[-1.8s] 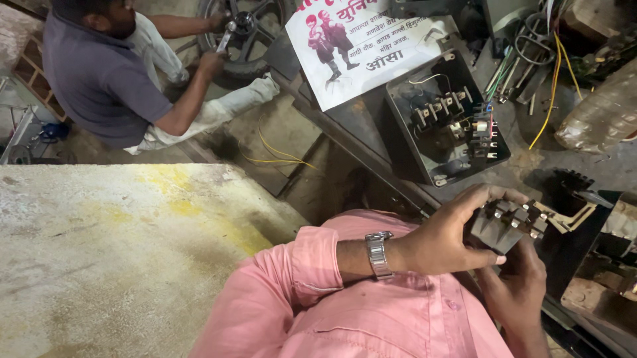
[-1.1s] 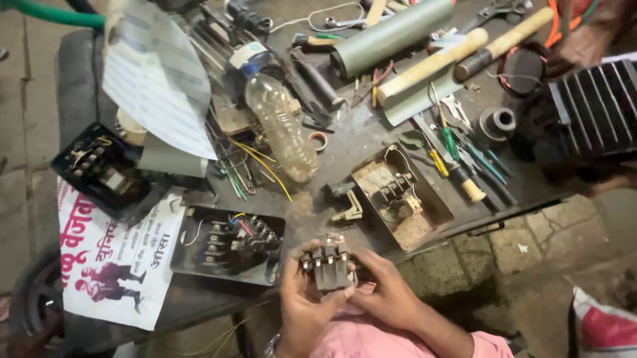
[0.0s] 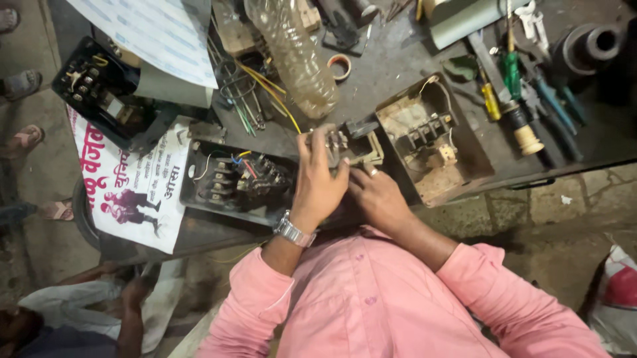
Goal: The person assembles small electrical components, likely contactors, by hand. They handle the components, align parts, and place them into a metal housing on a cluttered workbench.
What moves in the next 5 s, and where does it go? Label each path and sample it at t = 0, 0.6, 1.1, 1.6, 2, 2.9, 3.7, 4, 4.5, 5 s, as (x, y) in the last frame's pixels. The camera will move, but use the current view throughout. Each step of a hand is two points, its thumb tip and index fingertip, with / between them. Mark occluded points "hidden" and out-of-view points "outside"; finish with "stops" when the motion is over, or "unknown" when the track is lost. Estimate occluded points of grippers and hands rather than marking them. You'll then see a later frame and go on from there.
grey-beige contactor block with metal terminals: (329, 146) (317, 152) stops
dark contactor block with beige frame and white label: (366, 144) (365, 147) (349, 161) (329, 178) (331, 205) (350, 225) (356, 231) (365, 231) (369, 230) (373, 226)
left hand: (343, 161)/(328, 124) (367, 157)/(359, 129) (362, 158)/(346, 106) (337, 206)/(314, 150) (334, 205)/(332, 174) (343, 203)/(352, 204) (351, 211)/(350, 204) (358, 209)/(358, 216) (361, 209)/(360, 217) (365, 208)/(369, 205)
right hand: (357, 197)/(345, 179) (366, 208)/(360, 183) (393, 197)/(392, 178) (388, 183)/(385, 172) (389, 181)/(385, 174) (370, 205)/(367, 199) (373, 193)/(374, 188) (388, 185)/(390, 179) (391, 180)/(393, 173) (389, 180)/(391, 173)

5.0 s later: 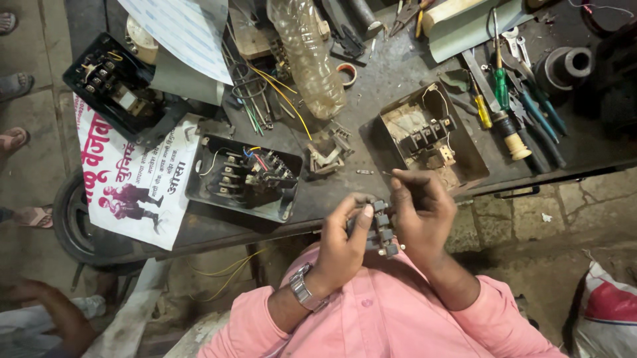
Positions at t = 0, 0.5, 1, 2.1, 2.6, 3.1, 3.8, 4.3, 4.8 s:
dark contactor block with beige frame and white label: (378, 228) (367, 233) (367, 240) (371, 247) (359, 233) (370, 226) (368, 227) stops
left hand: (370, 210)/(374, 208) (359, 212)/(369, 206) (360, 217)/(369, 212) (370, 218)/(382, 205) (352, 209)/(359, 205) (358, 209)/(363, 196) (362, 220)/(365, 195) (362, 220)/(366, 205) (353, 211)/(361, 199)
right hand: (395, 183)/(397, 175) (375, 194)/(376, 189) (384, 194)/(384, 193) (378, 202)/(386, 201) (390, 207)/(384, 200) (393, 207)/(385, 203) (394, 213)/(387, 217) (383, 231)/(389, 226) (382, 220)/(384, 225)

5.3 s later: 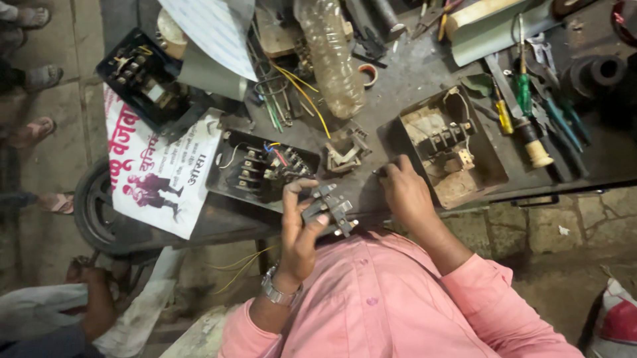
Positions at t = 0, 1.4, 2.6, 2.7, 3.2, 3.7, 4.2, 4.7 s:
grey-beige contactor block with metal terminals: (345, 149) (345, 149) (345, 149) (345, 149) (358, 150) (351, 175) (351, 184) (358, 186)
dark contactor block with beige frame and white label: (330, 210) (362, 234) (386, 185) (388, 184) (389, 175) (389, 172) (390, 162) (393, 159)
left hand: (324, 217)/(315, 183) (358, 234)/(363, 202) (377, 198)/(367, 154) (376, 191)/(364, 150) (351, 170)/(342, 123) (357, 199)/(330, 154) (364, 210)/(325, 153) (363, 214)/(325, 157)
right hand: (385, 178)/(387, 170) (386, 244)/(388, 236) (387, 218)/(391, 174) (387, 217)/(396, 170) (393, 204)/(389, 151) (389, 197)/(384, 152) (402, 190)/(401, 138) (408, 200)/(411, 165)

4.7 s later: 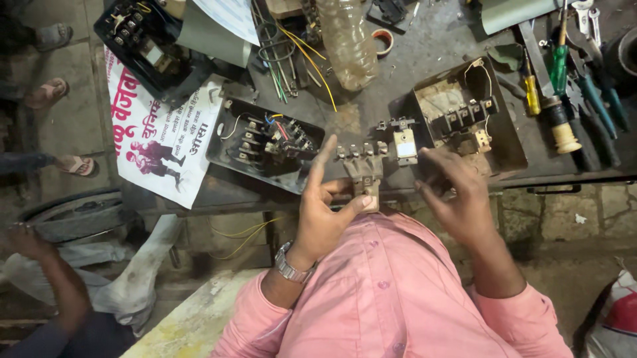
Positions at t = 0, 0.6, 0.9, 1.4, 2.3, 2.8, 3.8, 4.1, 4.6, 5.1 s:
grey-beige contactor block with metal terminals: (364, 172) (372, 190) (374, 201) (369, 211) (364, 209) (367, 207) (373, 204) (359, 204) (306, 203) (294, 197)
left hand: (368, 200)/(331, 137) (365, 196)/(337, 142) (353, 194)/(342, 153) (368, 204)/(365, 174) (363, 204)/(352, 177) (364, 204)/(357, 177) (367, 209)/(360, 184) (350, 206)/(337, 176) (339, 233)/(296, 178) (312, 223)/(260, 174)
right hand: (418, 187)/(425, 150) (380, 227)/(389, 157) (382, 242)/(392, 168) (382, 253)/(389, 179) (379, 260)/(384, 193) (397, 212)/(389, 174) (390, 243)/(383, 166) (381, 235)/(382, 162) (339, 236)/(319, 207) (355, 210)/(363, 199)

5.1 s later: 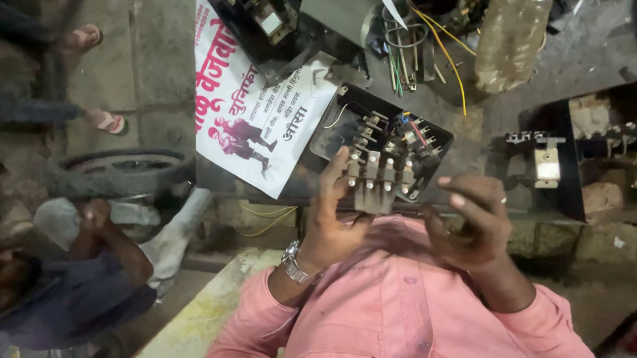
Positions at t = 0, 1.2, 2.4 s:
grey-beige contactor block with metal terminals: (378, 180) (474, 192) (484, 180)
dark contactor block with beige frame and white label: (545, 161) (545, 161) (457, 155)
left hand: (375, 210)/(341, 150) (476, 229)/(462, 146) (418, 173)/(443, 124)
right hand: (427, 205)/(457, 195) (446, 238)/(471, 192) (474, 201)/(485, 157)

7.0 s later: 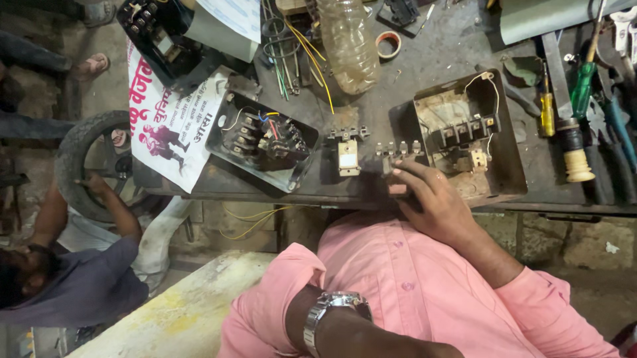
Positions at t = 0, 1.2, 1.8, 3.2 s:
grey-beige contactor block with metal terminals: (399, 166) (454, 168) (471, 167) (459, 166)
left hand: outside (286, 241)/(301, 234) (312, 224)/(318, 218) (397, 178)/(390, 143)
right hand: (400, 203)/(397, 170) (468, 201)/(466, 156) (477, 191)/(477, 142) (466, 212)/(481, 139)

